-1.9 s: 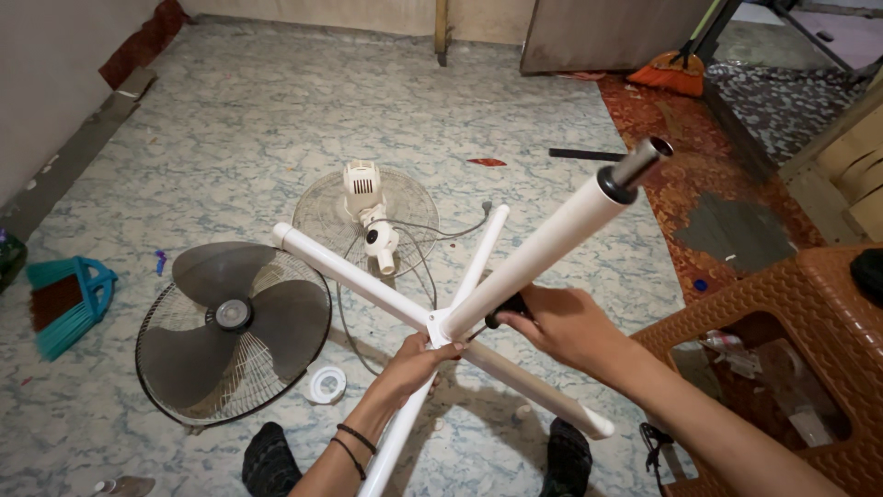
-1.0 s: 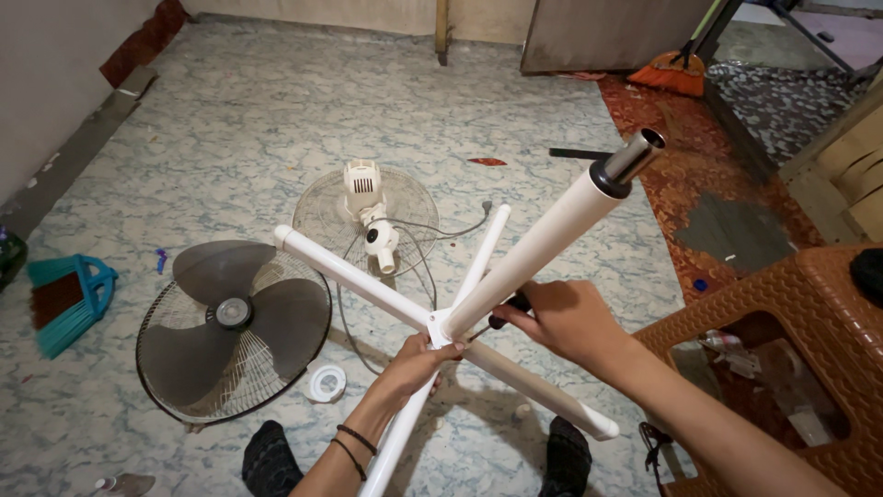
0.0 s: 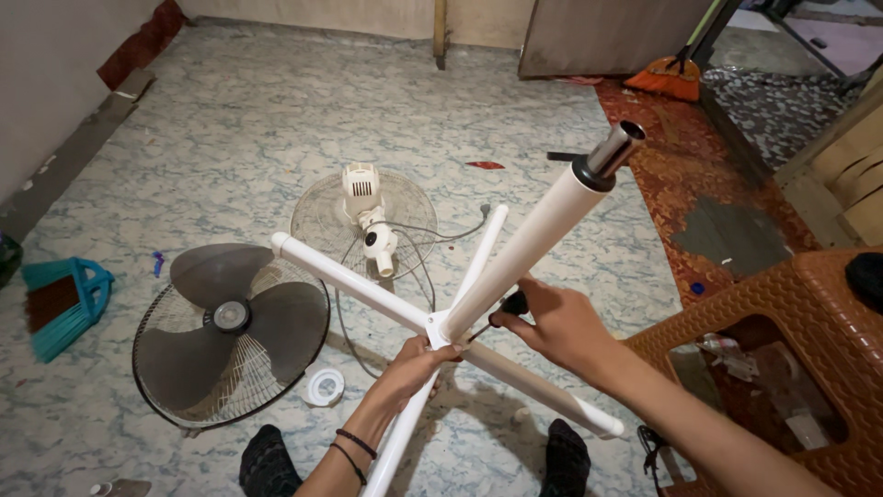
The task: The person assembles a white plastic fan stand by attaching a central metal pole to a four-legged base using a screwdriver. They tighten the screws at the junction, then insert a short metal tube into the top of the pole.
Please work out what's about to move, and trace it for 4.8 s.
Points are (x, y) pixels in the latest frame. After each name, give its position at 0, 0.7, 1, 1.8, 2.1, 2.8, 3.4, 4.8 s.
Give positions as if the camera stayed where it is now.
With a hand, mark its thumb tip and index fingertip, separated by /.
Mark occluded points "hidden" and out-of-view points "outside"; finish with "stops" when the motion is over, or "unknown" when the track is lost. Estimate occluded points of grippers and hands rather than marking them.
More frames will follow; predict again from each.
white fan stand with cross base and metal-tipped pole: (472, 306) (471, 307) (471, 307) (472, 312) (476, 313) (477, 313) (477, 312) (495, 312)
black-handled screwdriver: (505, 311) (500, 311) (505, 309) (498, 317) (502, 320) (505, 321) (507, 322) (566, 308)
left hand: (460, 347)/(457, 347) (462, 350)/(460, 349) (463, 349)/(460, 348) (464, 353)/(460, 357) (465, 356)/(460, 357) (468, 357)/(462, 355) (469, 356)/(463, 355) (475, 349)/(476, 341)
right hand: (497, 322)/(508, 281) (498, 313)/(510, 299) (497, 310)/(511, 288) (501, 322)/(504, 291) (498, 324)/(512, 301) (497, 325)/(510, 302) (493, 325)/(515, 323) (522, 302)/(530, 291)

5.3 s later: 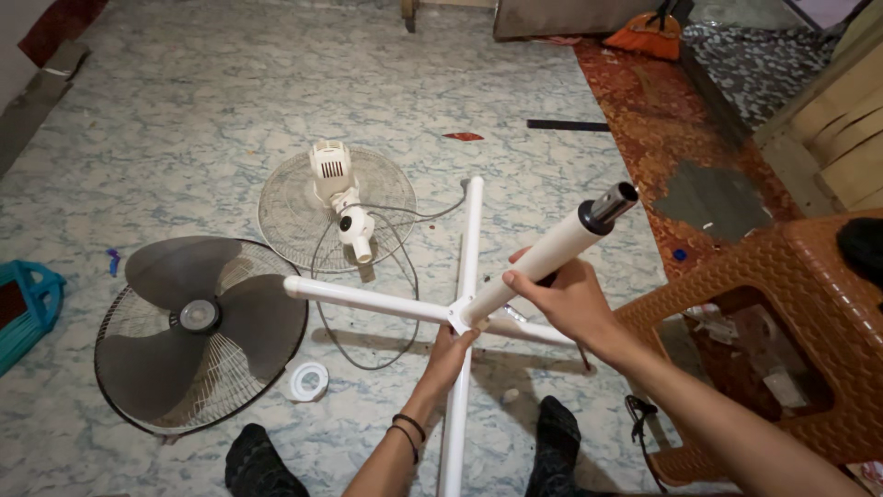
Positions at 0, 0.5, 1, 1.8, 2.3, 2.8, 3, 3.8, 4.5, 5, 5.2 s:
white fan stand with cross base and metal-tipped pole: (483, 304) (494, 302) (486, 311) (478, 320) (468, 328) (474, 334) stops
black-handled screwdriver: (563, 311) (562, 318) (554, 323) (535, 341) (511, 352) (510, 344) (502, 345) (487, 345) (472, 355) (474, 344) (475, 345)
left hand: (476, 328)/(470, 314) (419, 376)/(410, 355) (378, 361)/(382, 342) (344, 342)/(342, 328) (438, 354)/(434, 338) (469, 404)/(458, 389) (470, 405)/(457, 395) (474, 412)/(456, 396) (467, 406)/(455, 386) (465, 407)/(464, 377) (464, 404)/(459, 379)
right hand: (510, 277)/(516, 268) (514, 276)/(521, 270) (508, 284)/(514, 275) (493, 302)/(496, 290) (473, 318)/(478, 308) (501, 340)/(503, 319) (497, 341)/(503, 333) (479, 345)/(488, 339) (460, 357)/(484, 359) (465, 340)/(487, 351) (465, 344)/(490, 349)

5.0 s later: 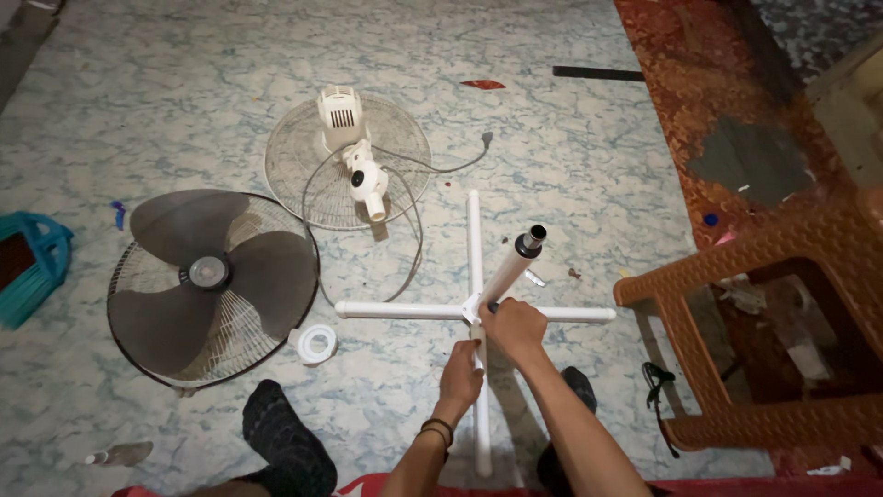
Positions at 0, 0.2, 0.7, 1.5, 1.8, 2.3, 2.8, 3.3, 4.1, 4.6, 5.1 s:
white fan stand with cross base and metal-tipped pole: (487, 300) (484, 301) (484, 296) (485, 294) (485, 294) (485, 294) (485, 294) (485, 294) (485, 294) (503, 275) (483, 304)
black-handled screwdriver: (491, 309) (492, 312) (487, 309) (596, 323) (693, 309) outside outside outside outside outside outside
small white and blue spray bottle: hidden hidden hidden (533, 357) (596, 321) outside outside outside outside stops
left hand: (479, 371)/(478, 341) (478, 369)/(473, 343) (478, 375)/(470, 348) (531, 362)/(530, 349) (595, 330)/(586, 311) outside outside outside (848, 336)/(859, 307) (539, 254)/(499, 217) (531, 262)/(520, 230)
right hand: (482, 306)/(505, 317) (481, 309)/(507, 315) (481, 305)/(495, 311) (608, 323)/(595, 332) (680, 307)/(664, 314) outside outside outside outside (557, 258)/(584, 218) (528, 230)/(529, 210)

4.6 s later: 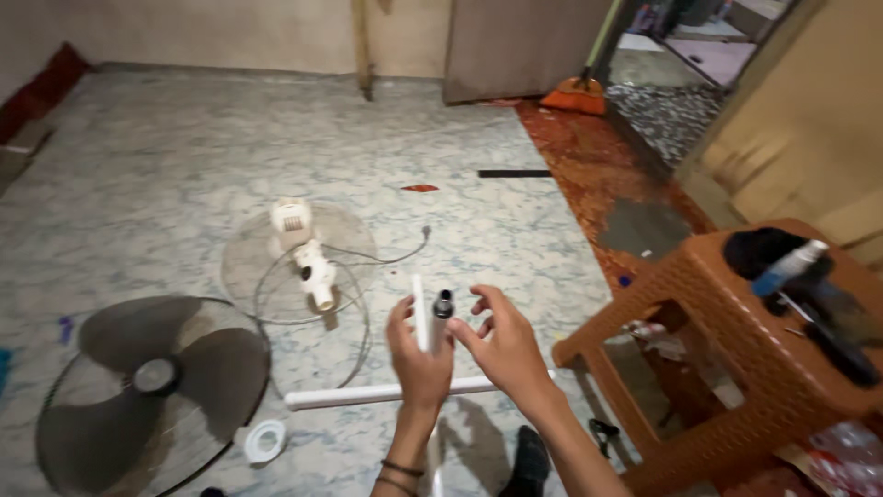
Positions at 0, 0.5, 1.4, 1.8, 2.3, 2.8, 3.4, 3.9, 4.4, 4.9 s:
white fan stand with cross base and metal-tipped pole: (437, 362) (423, 393) (428, 384) (425, 384) (425, 385) (424, 382) (421, 363) (423, 363) (432, 345) (446, 345)
left hand: (447, 325)/(412, 299) (443, 333)/(432, 309) (449, 304)/(451, 288) (445, 302)/(453, 290) (439, 296)/(447, 282) (438, 287)/(445, 271) (435, 258)/(432, 241) (431, 245)/(431, 227) (437, 231)/(438, 211) (464, 207)/(461, 183)
right hand: (458, 324)/(474, 292) (437, 308)/(436, 293) (473, 311)/(465, 291) (441, 346)/(437, 322) (436, 337)/(440, 326) (433, 329)/(437, 321) (427, 306)/(426, 286) (423, 297)/(424, 276) (431, 282)/(430, 257) (450, 265)/(454, 239)

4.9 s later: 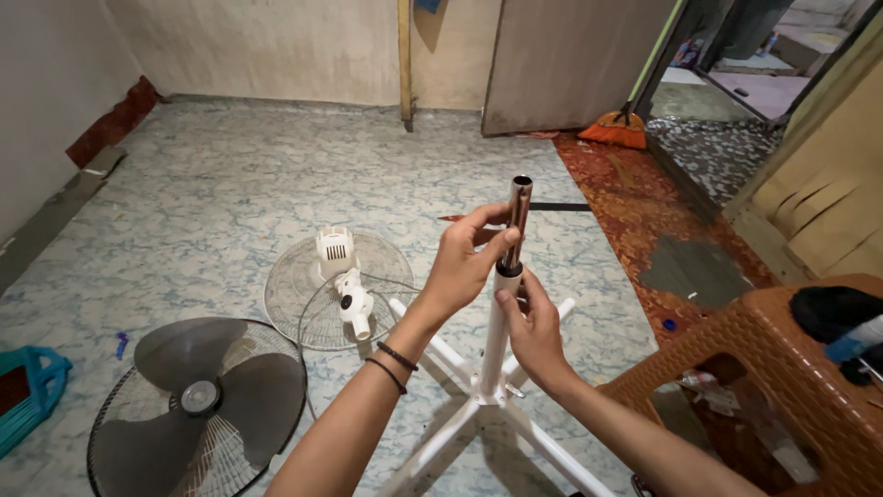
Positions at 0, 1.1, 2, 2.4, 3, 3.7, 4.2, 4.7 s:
white fan stand with cross base and metal-tipped pole: (491, 370) (508, 356) (492, 358) (480, 374) (459, 382) (468, 374) (444, 378) (457, 387)
left hand: (516, 235)/(514, 209) (545, 228)/(548, 206) (535, 232)/(540, 209) (514, 233)/(522, 211) (493, 224)/(499, 200) (490, 225)/(496, 200) (485, 225)/(493, 202) (475, 235)/(481, 212)
right hand: (499, 292)/(504, 264) (532, 270)/(540, 244) (524, 266)/(527, 237) (515, 266)/(507, 241) (492, 258)/(492, 238) (477, 263)/(475, 242) (482, 260)/(473, 241) (481, 268)/(468, 244)

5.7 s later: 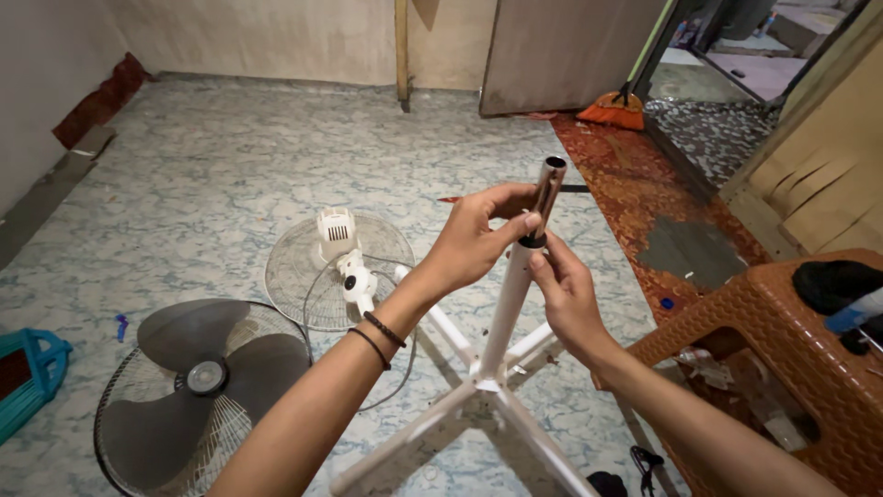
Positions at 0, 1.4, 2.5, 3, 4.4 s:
white fan stand with cross base and metal-tipped pole: (495, 352) (483, 354) (487, 357) (494, 361) (537, 358)
left hand: (535, 218)/(541, 196) (503, 274)/(509, 259) (499, 294)/(498, 276) (496, 295)/(492, 277) (773, 426)/(769, 376)
right hand: (534, 256)/(527, 226) (502, 300)/(497, 277) (581, 316)/(580, 306) (596, 339)/(593, 330) (882, 349)/outside

